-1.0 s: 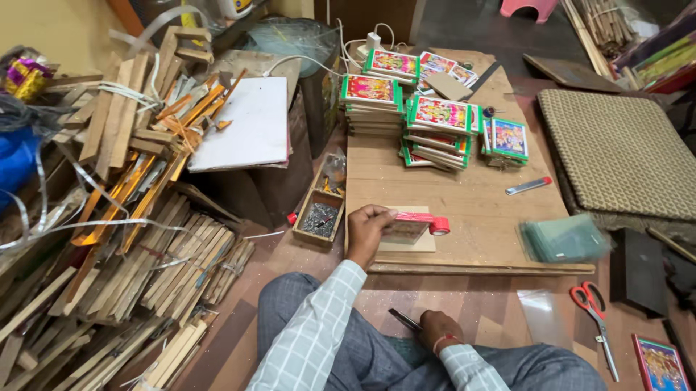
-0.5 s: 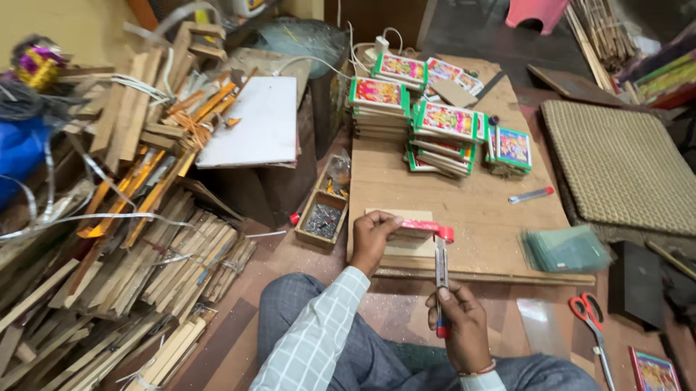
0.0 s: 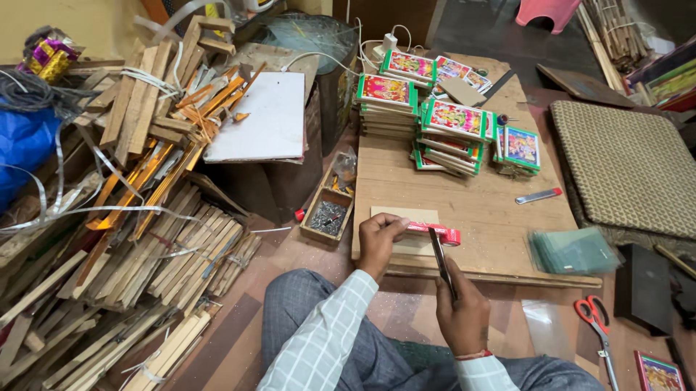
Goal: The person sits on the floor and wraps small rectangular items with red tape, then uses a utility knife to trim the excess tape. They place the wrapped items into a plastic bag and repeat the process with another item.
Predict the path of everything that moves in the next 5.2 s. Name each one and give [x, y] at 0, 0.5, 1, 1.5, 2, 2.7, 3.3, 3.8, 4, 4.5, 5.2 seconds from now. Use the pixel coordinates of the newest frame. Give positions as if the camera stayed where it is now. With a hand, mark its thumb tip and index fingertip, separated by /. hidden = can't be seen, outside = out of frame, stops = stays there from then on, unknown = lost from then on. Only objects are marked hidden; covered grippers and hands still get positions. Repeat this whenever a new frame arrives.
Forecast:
utility knife with black grip and red end: [443, 266] [444, 267] [433, 268] [429, 267] [408, 318] [417, 327] stops
left hand: [406, 222]/[404, 225] [407, 222]/[405, 227] [409, 223]/[407, 227] [409, 225]/[407, 229] [409, 222]/[408, 225] [408, 218]/[405, 225] [406, 221]/[411, 215] [414, 222]/[408, 216] [414, 223]/[408, 218] [414, 225]/[421, 218] [415, 235]/[422, 219]
right hand: [441, 279]/[448, 257] [441, 278]/[446, 256] [430, 281]/[438, 258] [425, 277]/[432, 254] [416, 327]/[417, 321] [430, 237]/[433, 226] [430, 223]/[428, 218] [434, 224]/[434, 209] [410, 251]/[418, 255] [395, 267]/[406, 267] [398, 274]/[410, 264]

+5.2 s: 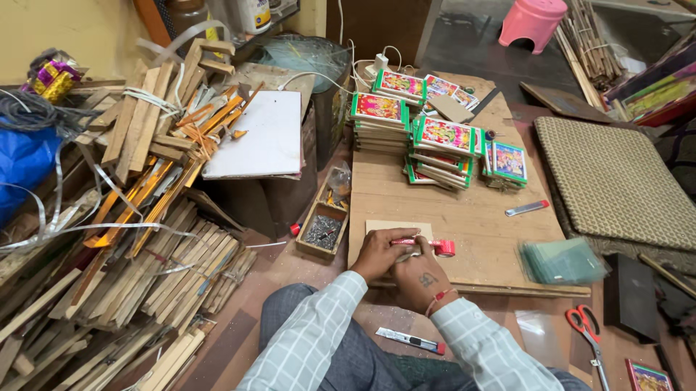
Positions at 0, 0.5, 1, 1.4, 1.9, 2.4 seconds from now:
small picture frame with red-taped edge: [407, 247] [410, 247] [408, 248] [408, 249] [412, 249] [419, 259]
red tape roll: [446, 248] [446, 248] hidden hidden hidden [441, 302]
left hand: [408, 248]/[415, 232] [407, 247]/[412, 223] [405, 246]/[404, 225] [410, 248]/[404, 228] [410, 250]/[413, 240] [420, 315]/[415, 297]
right hand: [392, 287]/[404, 277] [396, 278]/[394, 268] [418, 244]/[421, 243] [419, 244]/[416, 239] [430, 247]/[426, 242] [450, 271]/[446, 272]

